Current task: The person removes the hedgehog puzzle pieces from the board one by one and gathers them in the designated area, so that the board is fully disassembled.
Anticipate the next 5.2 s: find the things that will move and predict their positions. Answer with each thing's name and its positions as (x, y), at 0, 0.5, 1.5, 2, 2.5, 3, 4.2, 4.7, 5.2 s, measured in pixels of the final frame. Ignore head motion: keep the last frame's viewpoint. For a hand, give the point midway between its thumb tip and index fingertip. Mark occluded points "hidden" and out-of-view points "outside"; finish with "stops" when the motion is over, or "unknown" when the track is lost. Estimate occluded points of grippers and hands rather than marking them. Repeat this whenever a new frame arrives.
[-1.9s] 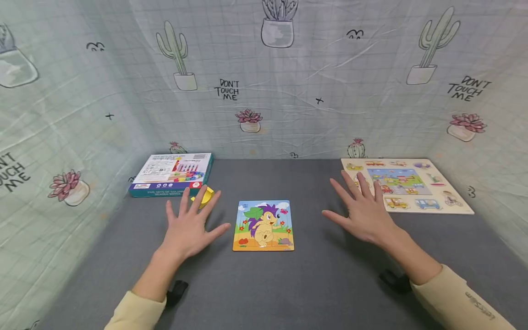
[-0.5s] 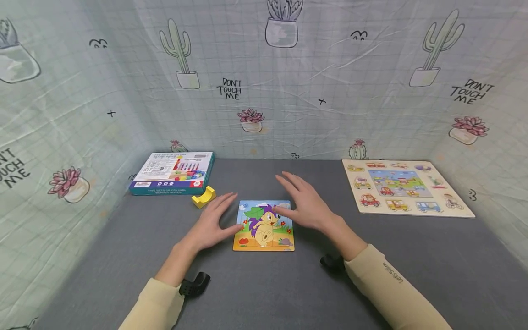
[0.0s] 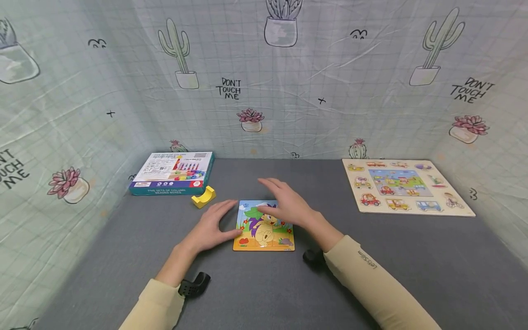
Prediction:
blue sky and green leaf corner puzzle piece: (248, 210) (248, 210) (249, 209) (248, 208) (248, 207) (248, 208) (272, 201) (290, 197) (299, 197)
right hand: (256, 195) (248, 201) (246, 213) (245, 210) (244, 208) (243, 205) (269, 197) (288, 192) (297, 192)

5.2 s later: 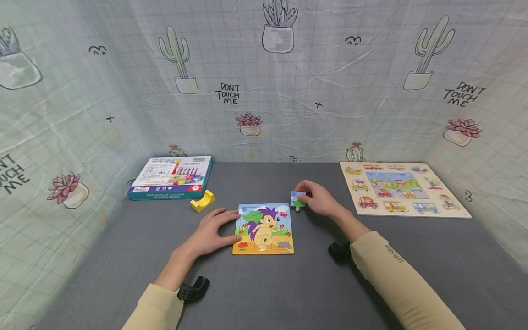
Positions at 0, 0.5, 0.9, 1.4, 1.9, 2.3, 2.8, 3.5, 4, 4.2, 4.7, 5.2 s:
right hand: (296, 195) (296, 199) (295, 201) (296, 202) (295, 204) (295, 203) (290, 197) (268, 203) (259, 212) stops

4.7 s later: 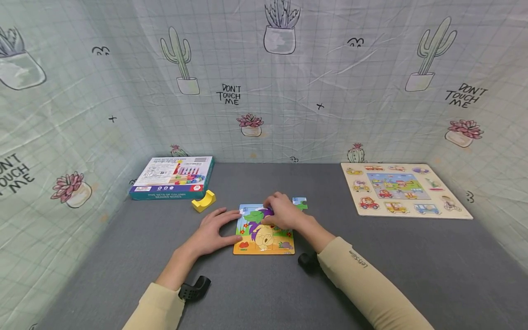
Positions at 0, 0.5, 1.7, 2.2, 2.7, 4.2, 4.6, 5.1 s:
green leaf and purple spikes puzzle piece: (265, 213) (264, 212) (263, 211) (262, 210) (274, 205) (318, 200) stops
right hand: (260, 215) (259, 214) (261, 209) (261, 207) (272, 202) (317, 198) stops

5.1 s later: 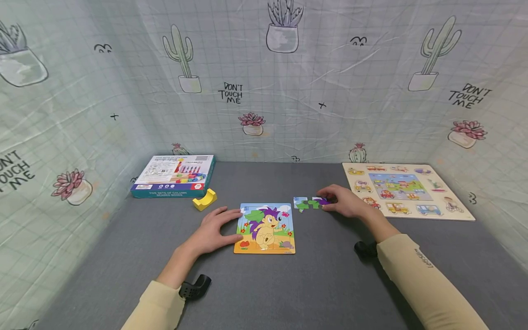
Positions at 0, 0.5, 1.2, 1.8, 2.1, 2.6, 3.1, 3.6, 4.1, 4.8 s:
right hand: (319, 201) (318, 201) (318, 196) (308, 195) (299, 196) (285, 202) (277, 209) (277, 216) (277, 214) (277, 210)

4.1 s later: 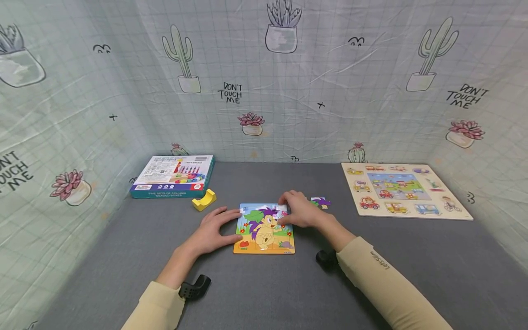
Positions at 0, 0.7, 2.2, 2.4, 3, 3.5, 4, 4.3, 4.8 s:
blue corner puzzle piece with pink butterfly: (281, 212) (282, 211) (317, 198) (325, 199) (338, 202) stops
right hand: (276, 214) (276, 210) (314, 195) (323, 197) (337, 199) (336, 201) (335, 202) (335, 202) (334, 197)

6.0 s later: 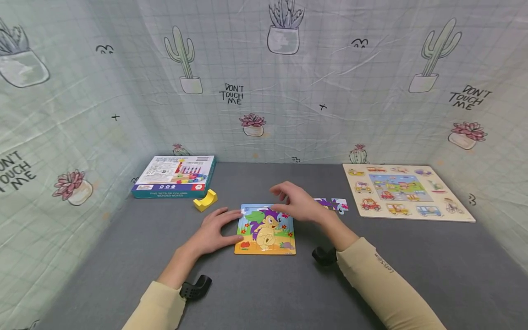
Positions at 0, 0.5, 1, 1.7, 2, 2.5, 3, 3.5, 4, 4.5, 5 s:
puzzle piece with red flowers: (247, 228) (247, 228) (247, 228) (247, 228) (247, 226) (248, 225) (249, 223) (265, 216) (286, 210) (299, 213) (302, 218)
right hand: (270, 201) (257, 208) (251, 221) (250, 228) (251, 226) (251, 224) (253, 221) (267, 212) (291, 207) (303, 211) (305, 215)

